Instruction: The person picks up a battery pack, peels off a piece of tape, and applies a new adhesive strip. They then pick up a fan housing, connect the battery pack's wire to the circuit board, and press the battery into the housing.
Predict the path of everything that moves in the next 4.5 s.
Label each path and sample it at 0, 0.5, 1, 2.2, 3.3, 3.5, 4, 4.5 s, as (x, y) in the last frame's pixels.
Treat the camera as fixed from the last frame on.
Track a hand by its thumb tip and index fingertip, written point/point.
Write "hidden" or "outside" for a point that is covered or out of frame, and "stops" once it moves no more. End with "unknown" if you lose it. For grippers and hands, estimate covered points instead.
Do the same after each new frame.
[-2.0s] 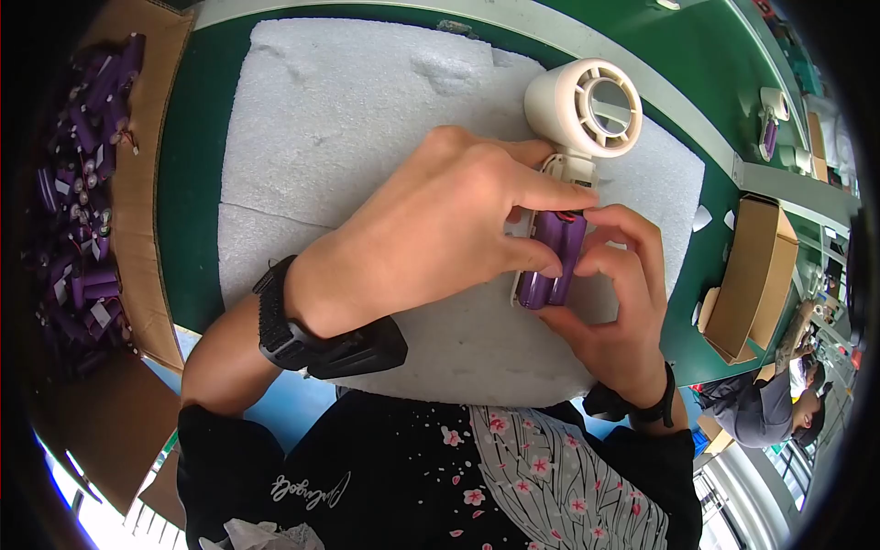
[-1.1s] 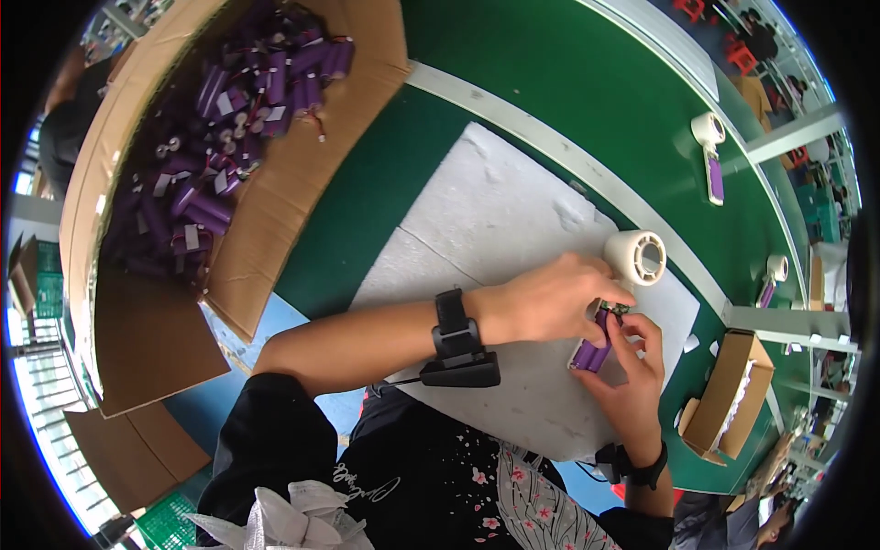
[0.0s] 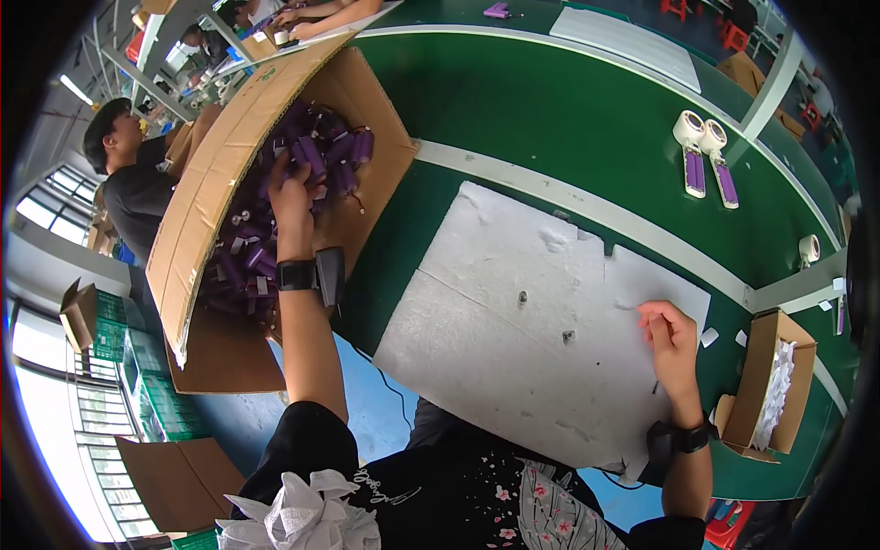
left hand: (302, 165)/(293, 149) (671, 344)/(676, 308) (656, 350)/(665, 306) (653, 358)/(668, 310) stops
right hand: (654, 315)/(639, 313) (625, 352)/(629, 352) (628, 355)/(628, 351) (637, 367)/(633, 357) (640, 374)/(636, 361) (643, 373)/(642, 357) (641, 376)/(642, 358) (640, 366)/(635, 358)

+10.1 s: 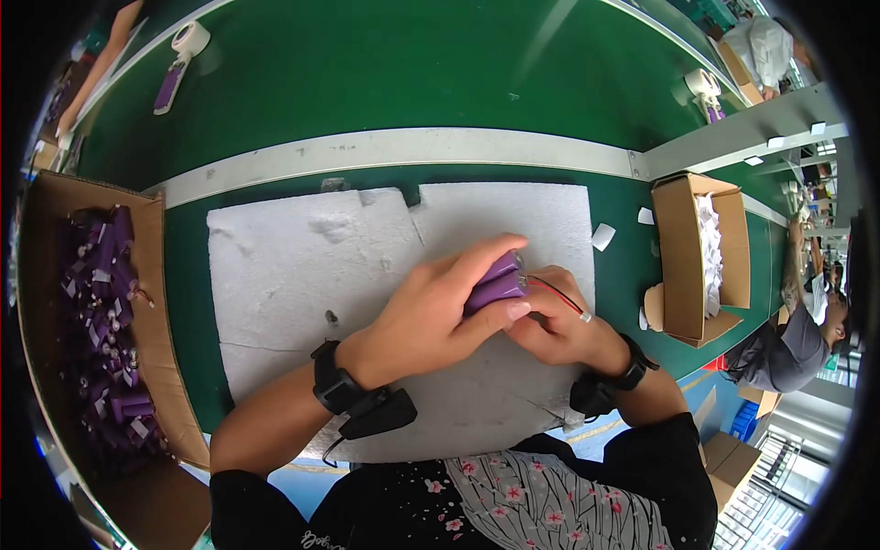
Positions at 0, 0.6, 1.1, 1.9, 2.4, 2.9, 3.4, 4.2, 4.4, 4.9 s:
left hand: (520, 311)/(523, 242) (520, 315)/(526, 244) (510, 311)/(520, 243) (512, 307)/(518, 240) (514, 306)/(518, 238) (510, 303)/(514, 232) (510, 301)/(515, 234) (507, 304)/(514, 229) stops
right hand: (505, 318)/(501, 311) (511, 315)/(501, 312) (514, 310)/(510, 312) (500, 313)/(496, 308) (498, 311)/(494, 304) (502, 308)/(496, 303) (499, 305)/(509, 309) stops

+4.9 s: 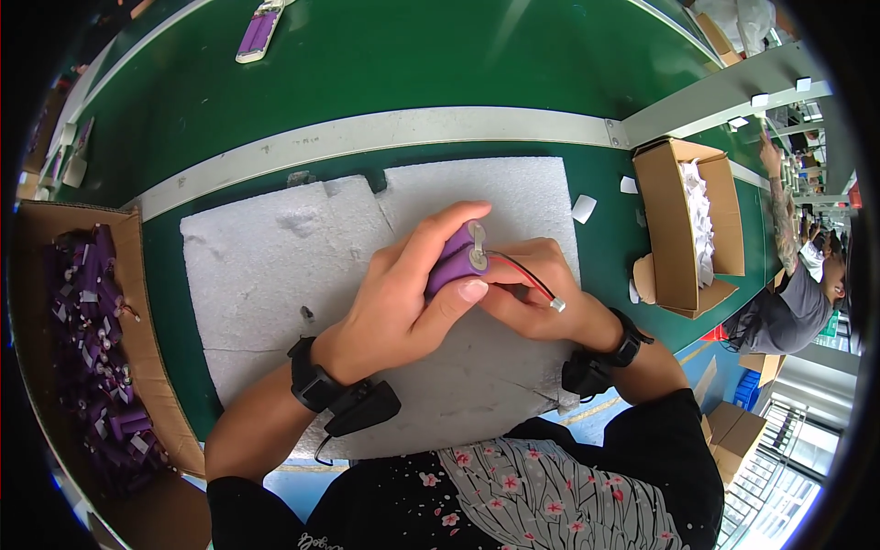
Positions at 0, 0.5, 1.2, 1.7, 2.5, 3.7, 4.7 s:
purple battery pack with red wire: (458, 257) (461, 253) (472, 261) (473, 259) (475, 257) (477, 256) (473, 248)
left hand: (480, 282)/(479, 203) (477, 283)/(477, 198) (454, 297)/(492, 200) unknown
right hand: (472, 290)/(491, 295) (472, 293)/(481, 294) (478, 294)/(473, 284) (480, 288)/(479, 278) (484, 284)/(487, 276) (486, 279)/(487, 277) (489, 279)/(495, 279)

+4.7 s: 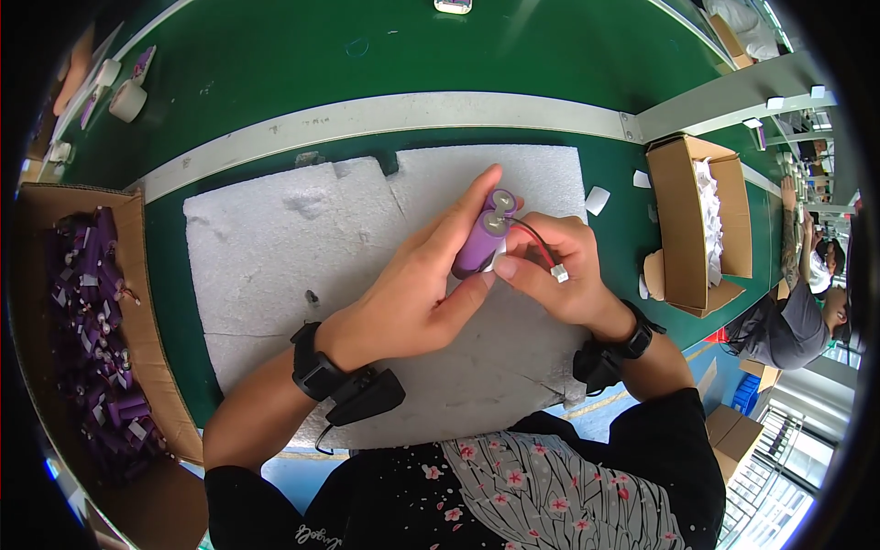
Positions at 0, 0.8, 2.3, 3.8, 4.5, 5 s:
purple battery pack with red wire: (484, 234) (481, 231) (489, 228) (484, 226) (432, 185) (446, 193)
small white tape backing: (494, 260) (493, 250) (501, 247) (495, 246) (701, 151) (637, 178)
left hand: (477, 270)/(494, 170) (472, 273)/(502, 178) (487, 273)/(503, 182) (482, 270)/(496, 172) (446, 212)/(441, 140) (469, 217)/(466, 149)
right hand: (499, 267)/(505, 267) (495, 263)/(501, 260) (504, 256)/(505, 244) (501, 254)/(501, 242) (700, 168)/(700, 164) (641, 183)/(641, 155)

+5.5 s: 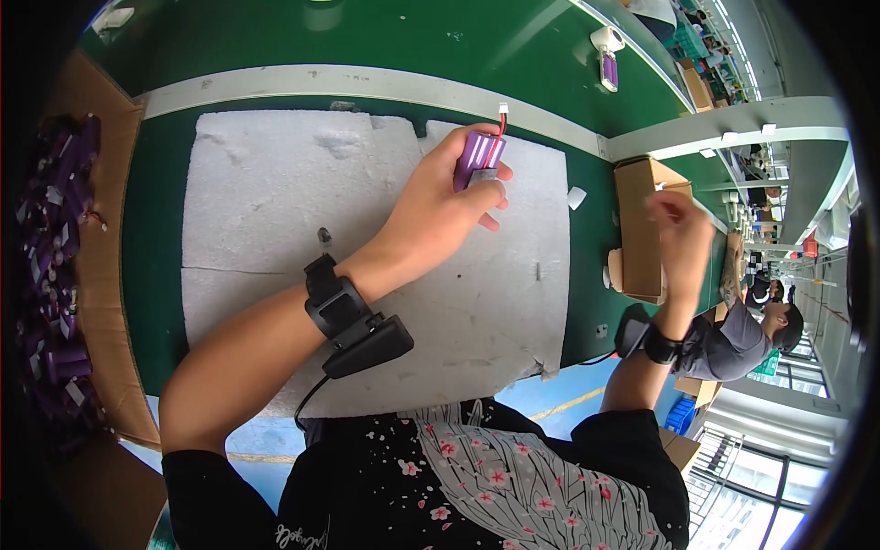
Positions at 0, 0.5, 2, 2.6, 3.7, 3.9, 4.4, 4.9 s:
purple battery pack with red wire: (471, 162) (473, 162) (489, 166) (504, 172) (532, 228) (529, 228) (533, 236) (525, 219)
empty white fan housing: hidden hidden hidden outside outside outside outside (499, 190)
right hand: (659, 205)/(660, 197) (610, 302)/(612, 274) (703, 231)/(704, 226) (509, 206)/(518, 154) (542, 189)/(523, 199) (538, 191)/(520, 201) (535, 192)/(523, 204) (490, 220)/(504, 198)

